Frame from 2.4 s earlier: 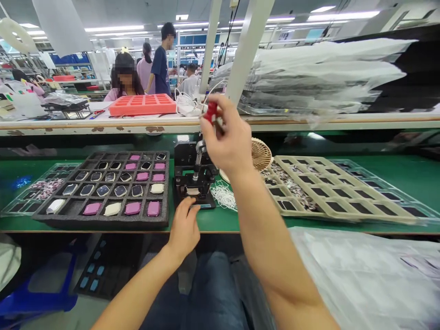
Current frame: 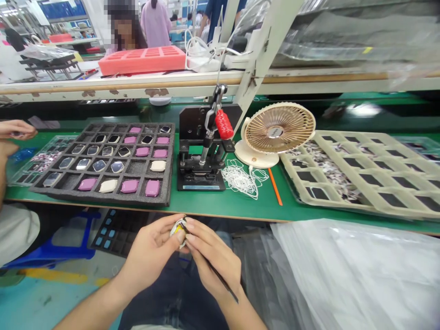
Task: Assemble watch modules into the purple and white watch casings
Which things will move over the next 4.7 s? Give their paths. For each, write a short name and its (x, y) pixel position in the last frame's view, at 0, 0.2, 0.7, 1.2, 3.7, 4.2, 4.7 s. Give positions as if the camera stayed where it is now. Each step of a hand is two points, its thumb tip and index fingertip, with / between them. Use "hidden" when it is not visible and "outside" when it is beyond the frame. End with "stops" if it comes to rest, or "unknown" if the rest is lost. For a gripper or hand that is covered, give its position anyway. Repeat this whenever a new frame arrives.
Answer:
black tweezers: (219, 276) (222, 273) (280, 223) (301, 225) (369, 172) (252, 270) (238, 271)
white watch casing with module: (179, 231) (182, 233) (181, 226) (192, 235) hidden (229, 243) (229, 242)
left hand: (186, 231)/(186, 215) (187, 232)/(189, 218) (186, 225)/(184, 214) (195, 233)/(195, 221) unknown
right hand: (192, 244)/(186, 238) (194, 243)/(190, 238) (254, 198)/(255, 192) (274, 198)/(254, 198) (351, 185)/(340, 176) (249, 267)/(238, 253) (247, 267)/(237, 266)

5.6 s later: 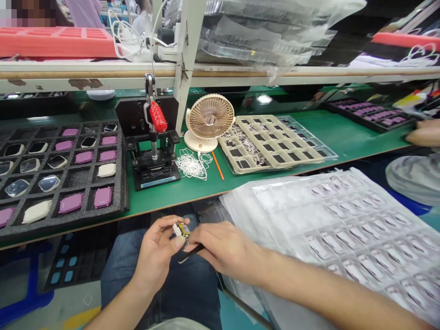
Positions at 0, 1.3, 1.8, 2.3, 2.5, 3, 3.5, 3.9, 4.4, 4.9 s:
black tweezers: (192, 252) hidden hidden hidden hidden outside (213, 283) (208, 266) (192, 281) (191, 280)
white watch casing with module: (181, 230) (207, 257) (211, 286) (222, 304) (227, 312) (228, 325) (184, 294) (176, 274) (165, 250) (166, 249)
white watch back cover: hidden hidden hidden hidden hidden outside (195, 277) (187, 255) (171, 251) (169, 249)
left hand: (183, 238)/(176, 224) (203, 253)/(202, 238) (216, 290)/(208, 262) unknown
right hand: (193, 247)/(192, 246) outside outside (324, 305)/(331, 303) unknown

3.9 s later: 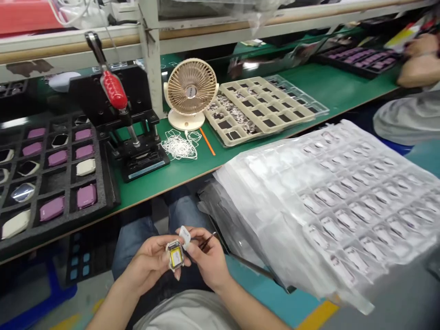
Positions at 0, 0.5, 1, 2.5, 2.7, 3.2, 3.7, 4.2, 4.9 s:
black tweezers: (207, 241) (191, 259) (189, 258) (173, 130) (167, 139) (159, 152) (148, 157) (174, 167) outside
red-handled press lever: (114, 90) (114, 90) (114, 90) (114, 90) (120, 102) (73, 3) stops
white watch casing with module: (175, 255) (156, 234) (158, 232) (145, 174) (154, 173) (145, 187) (137, 175) hidden hidden
closed white watch casing: hidden hidden hidden hidden hidden (132, 151) (142, 152) (154, 156) (58, 180)
white watch back cover: (185, 236) (167, 236) (164, 234) (148, 172) (157, 172) (148, 184) (140, 173) hidden hidden
left hand: (171, 256)/(182, 240) (160, 244)/(159, 223) (161, 246)/(161, 222) (146, 180)/(152, 171) (154, 174)/(161, 170) (145, 188)/(151, 177) (137, 181)/(141, 171) (145, 163)/(146, 149) (150, 163)/(143, 151)
right hand: (189, 245)/(189, 238) (170, 246)/(167, 241) (172, 244)/(166, 238) (144, 127)/(140, 110) (116, 102)/(86, 79) (148, 145)/(142, 144) (148, 156)/(138, 147) (150, 165)/(147, 151) outside

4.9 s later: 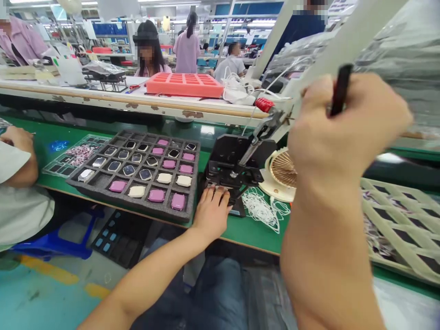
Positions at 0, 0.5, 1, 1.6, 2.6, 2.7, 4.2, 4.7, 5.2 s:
black tweezers: (340, 90) (305, 166) (292, 229) (241, 252) (221, 280) (222, 276) (217, 267) (229, 261) (290, 267)
red-handled press lever: (265, 105) (289, 141) (271, 160) stops
white watch casing with module: (145, 174) (145, 174) (149, 171) (162, 198) (204, 235) (204, 237) (206, 242) (209, 246) (207, 250)
left hand: (231, 207)/(229, 193) (208, 233)/(225, 234) (151, 177)/(153, 171) (156, 196)/(162, 188) (199, 236)/(199, 221) (198, 237)/(199, 223) (198, 239)/(200, 226) (199, 242)/(203, 233) (206, 244)/(206, 240)
right hand: (301, 88)/(290, 104) (281, 143)/(293, 119) (300, 208)/(282, 213) (225, 246)/(222, 239) (208, 249)/(205, 240) (207, 248)/(205, 239) (203, 247)/(212, 241) (203, 247)/(213, 240) (278, 247)/(252, 238)

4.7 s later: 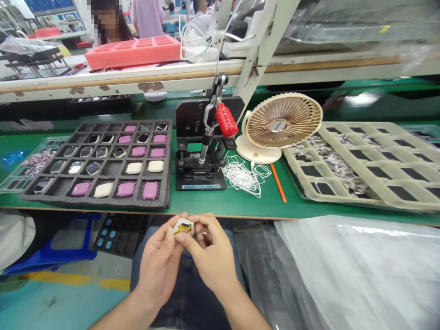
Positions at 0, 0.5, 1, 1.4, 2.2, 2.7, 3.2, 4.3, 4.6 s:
black tweezers: (205, 238) (263, 230) (240, 220) (232, 276) (229, 278) (233, 290) (233, 270) hidden hidden
white watch casing with module: (183, 228) (183, 233) (189, 238) (191, 239) (190, 241) (190, 241) (192, 238) (212, 245) (207, 251)
left hand: (171, 227)/(177, 216) (181, 228)/(184, 222) (191, 235)/(191, 225) (195, 237)/(195, 225) (194, 238)/(193, 222) (194, 239)/(192, 222) (190, 233)/(195, 225) (218, 251)/(215, 239) (212, 256)/(211, 245)
right hand: (177, 232)/(188, 221) (250, 213)/(227, 210) (229, 219)/(227, 214) (208, 255)/(203, 250) (205, 255)/(200, 250) (206, 260)/(200, 257) (216, 258)/(219, 256) (320, 144)/(325, 151) (313, 151)/(323, 156)

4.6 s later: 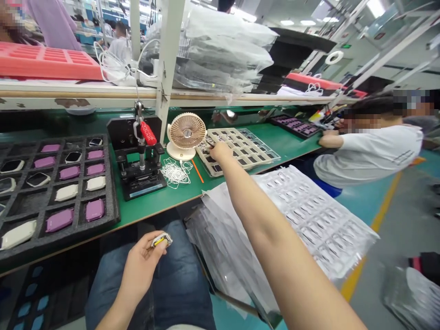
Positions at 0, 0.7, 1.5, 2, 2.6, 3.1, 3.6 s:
black tweezers: hidden (205, 147) (181, 224) (179, 224) (180, 224) (178, 228) (186, 232)
white watch casing with module: (162, 240) (154, 244) (161, 238) (163, 234) (163, 233) (164, 235) (170, 243)
right hand: (208, 148)/(213, 150) (206, 149)/(210, 147) (167, 233)/(181, 245) (167, 228)/(177, 245) (167, 231)/(177, 247) (164, 230)/(175, 245) (174, 238)/(184, 242)

